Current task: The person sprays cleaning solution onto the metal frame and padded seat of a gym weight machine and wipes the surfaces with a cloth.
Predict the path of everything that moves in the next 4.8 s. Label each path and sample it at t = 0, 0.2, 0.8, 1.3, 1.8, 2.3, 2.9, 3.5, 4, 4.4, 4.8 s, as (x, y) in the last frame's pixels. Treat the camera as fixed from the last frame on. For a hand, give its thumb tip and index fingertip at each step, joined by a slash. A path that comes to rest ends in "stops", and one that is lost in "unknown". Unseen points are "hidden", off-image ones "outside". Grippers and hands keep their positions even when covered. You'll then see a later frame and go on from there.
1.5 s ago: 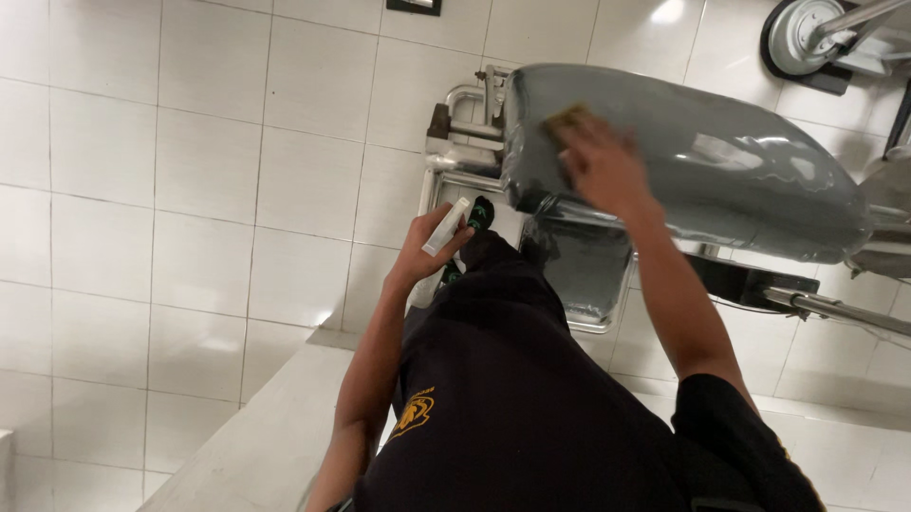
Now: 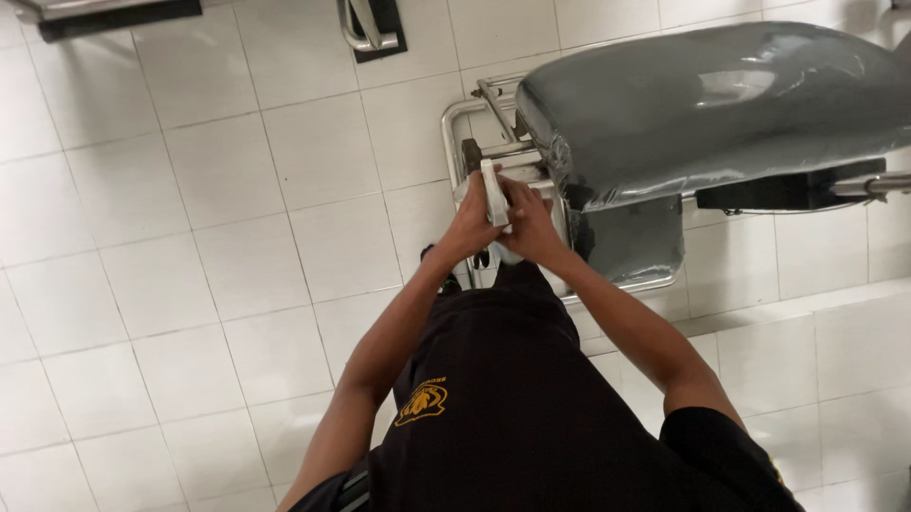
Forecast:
clear spray bottle with white trigger: (494, 209) (512, 185) (558, 184) (559, 184) (434, 215) (428, 238) (440, 206) (404, 166) (399, 159) (398, 176) (406, 189)
olive green scrubbing cloth: (524, 192) (541, 176) (553, 157) (556, 164) (524, 178) (516, 186) (512, 210) (530, 201) (531, 177) (514, 174) (506, 175)
left hand: (526, 209)/(499, 161) (562, 294)/(566, 263) (816, 456)/(877, 438) (565, 227)/(544, 177) (456, 218)/(459, 188) (461, 230)/(459, 212) (473, 215)/(479, 197) (433, 185)/(440, 175) (426, 181)/(430, 170) (431, 187)/(433, 177) (438, 198)/(435, 189)
right hand: (493, 226)/(500, 177) (498, 207)/(510, 169) (549, 195)/(562, 163) (527, 202)/(543, 173) (506, 198)/(522, 169) (513, 208)/(504, 183) (532, 208)/(532, 204) (545, 193)/(561, 194) (495, 177)/(504, 156) (467, 188)/(486, 154) (470, 202)/(494, 165)

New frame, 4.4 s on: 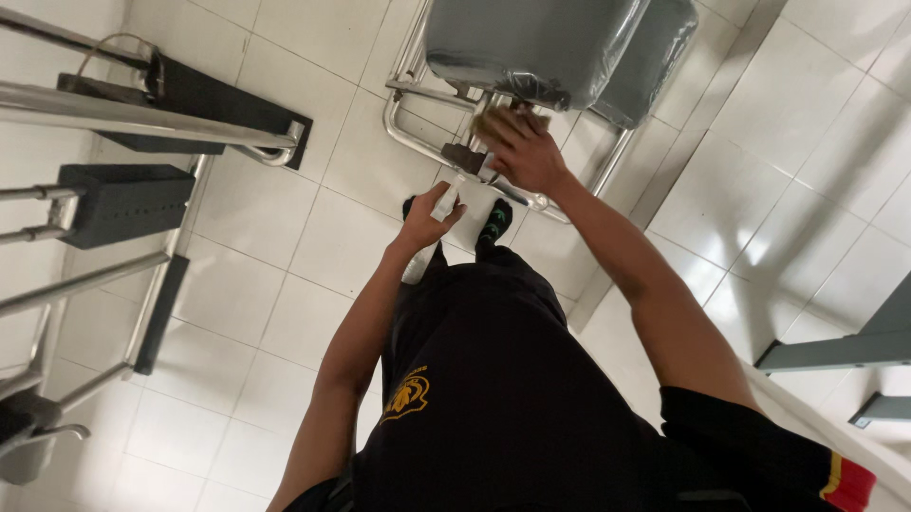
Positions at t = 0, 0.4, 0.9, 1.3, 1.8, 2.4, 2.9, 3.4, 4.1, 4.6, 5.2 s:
clear spray bottle with white trigger: (434, 228) (451, 230) (460, 230) (439, 200) (407, 174) (402, 164) (411, 169) (415, 186) (386, 189) (352, 144) (357, 127)
olive green scrubbing cloth: (505, 125) (501, 133) (503, 134) (493, 144) (534, 133) (522, 148) (524, 136) (492, 134) (476, 103) (476, 104) (484, 107)
left hand: (464, 208)/(456, 199) (477, 209)/(467, 205) (486, 207)/(475, 202) (470, 183)/(464, 161) (441, 169)/(444, 149) (432, 167)/(441, 157) (439, 169)/(445, 158) (440, 177)/(440, 168) (409, 174)/(405, 168) (381, 129)/(378, 123) (388, 119)/(385, 110)
right hand: (483, 174)/(470, 137) (498, 182)/(484, 137) (488, 192)/(491, 139) (475, 196)/(484, 144) (529, 130)/(547, 125) (494, 155)/(527, 150) (497, 151)/(522, 130) (464, 182)/(480, 142) (461, 118)/(455, 95) (467, 115)/(485, 92) (459, 124)/(473, 103)

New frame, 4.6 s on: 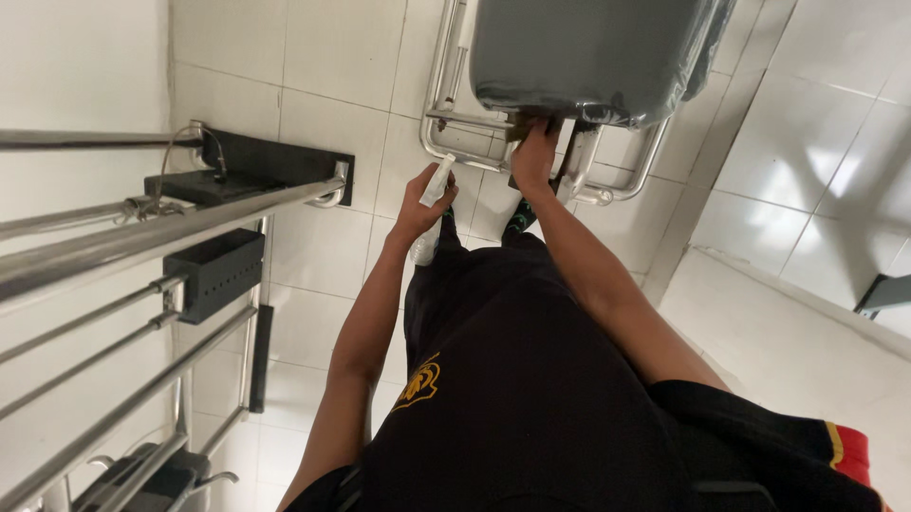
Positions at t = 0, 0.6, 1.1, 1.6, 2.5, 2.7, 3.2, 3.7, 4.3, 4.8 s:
clear spray bottle with white trigger: (431, 208) (431, 190) (414, 192) (394, 212) (382, 195) (386, 188) (373, 213) (392, 250) (372, 335) (215, 370)
olive green scrubbing cloth: (530, 128) (539, 130) (514, 135) (495, 132) (488, 125) (451, 103) (472, 114) (466, 183) (411, 211) (210, 233)
left hand: (455, 188)/(450, 183) (458, 176)/(454, 168) (438, 175)/(434, 168) (413, 193)/(408, 186) (399, 179)/(394, 173) (401, 176)/(397, 170) (391, 195)/(385, 191) (402, 220)/(394, 215) (354, 307)/(350, 306) (192, 343)/(186, 344)
right hand: (522, 141)/(536, 114) (516, 152)/(527, 128) (509, 152)/(506, 141) (502, 149)/(496, 138) (479, 141)/(471, 114) (432, 114)/(423, 94) (455, 121)/(453, 99) (471, 177)/(454, 165) (415, 181)/(394, 185) (214, 186)/(176, 203)

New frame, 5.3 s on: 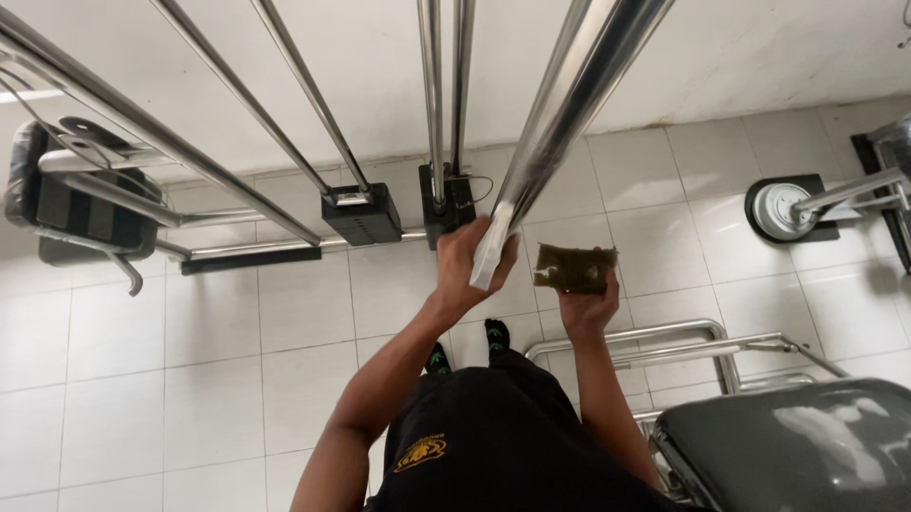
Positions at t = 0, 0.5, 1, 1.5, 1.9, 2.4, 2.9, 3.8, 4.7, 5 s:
clear spray bottle with white trigger: (481, 270) (471, 302) (451, 305) (450, 306) (445, 308) (456, 302) (450, 314) (481, 316) (485, 310) (472, 327)
olive green scrubbing cloth: (575, 269) (541, 158) (505, 221) (558, 148) (491, 250) (587, 105) (502, 237) (544, 169) (535, 181) (503, 241)
left hand: (514, 243)/(500, 242) (488, 292)/(479, 283) (470, 289)/(463, 284) (471, 288)/(464, 284) (465, 295)/(457, 292) (476, 287)/(469, 282) (467, 289)/(459, 288) (493, 292)/(486, 290) (494, 281)/(486, 281) (480, 297)/(473, 297)
right hand: (613, 271)/(597, 251) (555, 189)/(590, 126) (482, 219)/(516, 185) (518, 143)/(573, 108) (476, 245)/(486, 228) (532, 112)/(563, 62) (476, 223)/(500, 218) (493, 161)/(538, 116) (492, 165)/(538, 129) (479, 237)/(498, 223)

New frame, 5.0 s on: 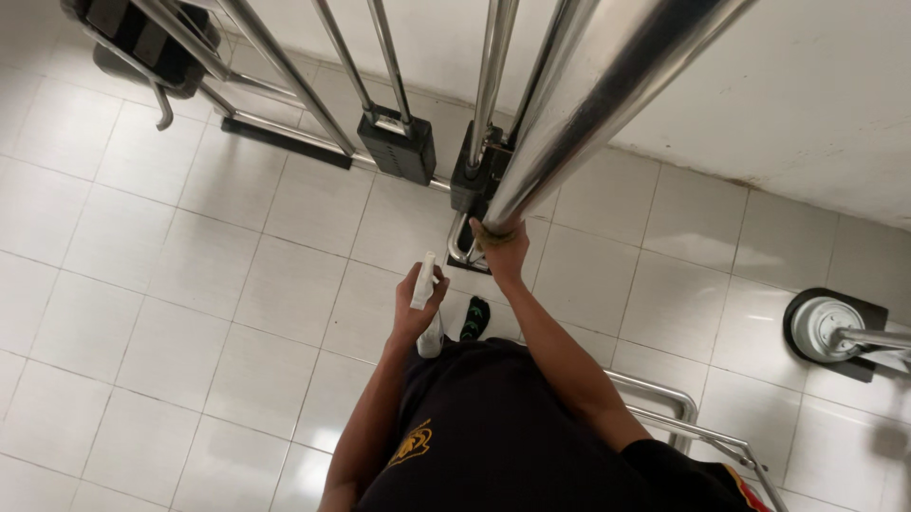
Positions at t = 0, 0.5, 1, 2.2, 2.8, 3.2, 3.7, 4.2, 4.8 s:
clear spray bottle with white trigger: (426, 304) (427, 296) (414, 325) (442, 300) (512, 320) (519, 321) (508, 316) (500, 301) (489, 319)
olive green scrubbing cloth: (497, 235) (627, 92) (497, 225) (623, 79) (503, 222) (574, 118) (503, 230) (577, 158) (541, 181)
left hand: (446, 280)/(440, 277) (447, 276)/(442, 271) (437, 302)/(431, 299) (458, 271)/(450, 269) (511, 286)/(501, 284) (512, 287)/(502, 287) (509, 283)/(500, 283) (506, 270)/(499, 268) (495, 286)/(487, 287)
right hand: (474, 220)/(500, 214) (515, 75)/(606, 17) (476, 206)/(509, 194) (528, 90)/outside (486, 238)/(490, 214) (518, 159)/(523, 42) (482, 241)/(479, 209) (533, 190)/(513, 112) (502, 189)/(518, 150)

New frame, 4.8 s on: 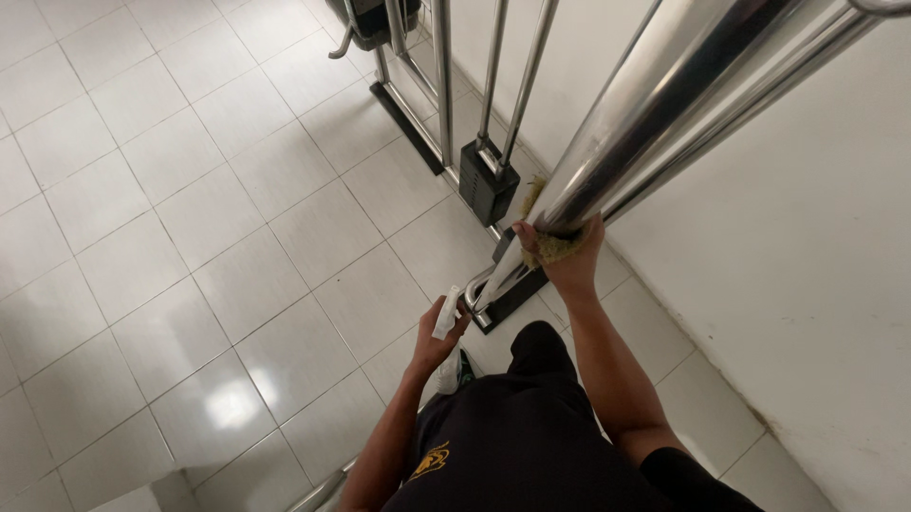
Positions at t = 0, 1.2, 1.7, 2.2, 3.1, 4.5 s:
clear spray bottle with white trigger: (447, 337) (531, 382) (519, 385) (499, 399) (525, 359) (529, 352)
olive green scrubbing cloth: (551, 242) (519, 283) (636, 88) (533, 243) (599, 182) (593, 163)
left hand: (470, 315)/(463, 312) (535, 350)/(526, 346) (529, 354)/(520, 348) (510, 368)/(502, 366) (533, 329)/(525, 326) (537, 323)/(528, 321)
right hand: (518, 227)/(549, 209) (496, 293)/(508, 262) (537, 117)/outside (504, 228)/(563, 195) (525, 179)/(607, 98) (527, 175)/(632, 71)

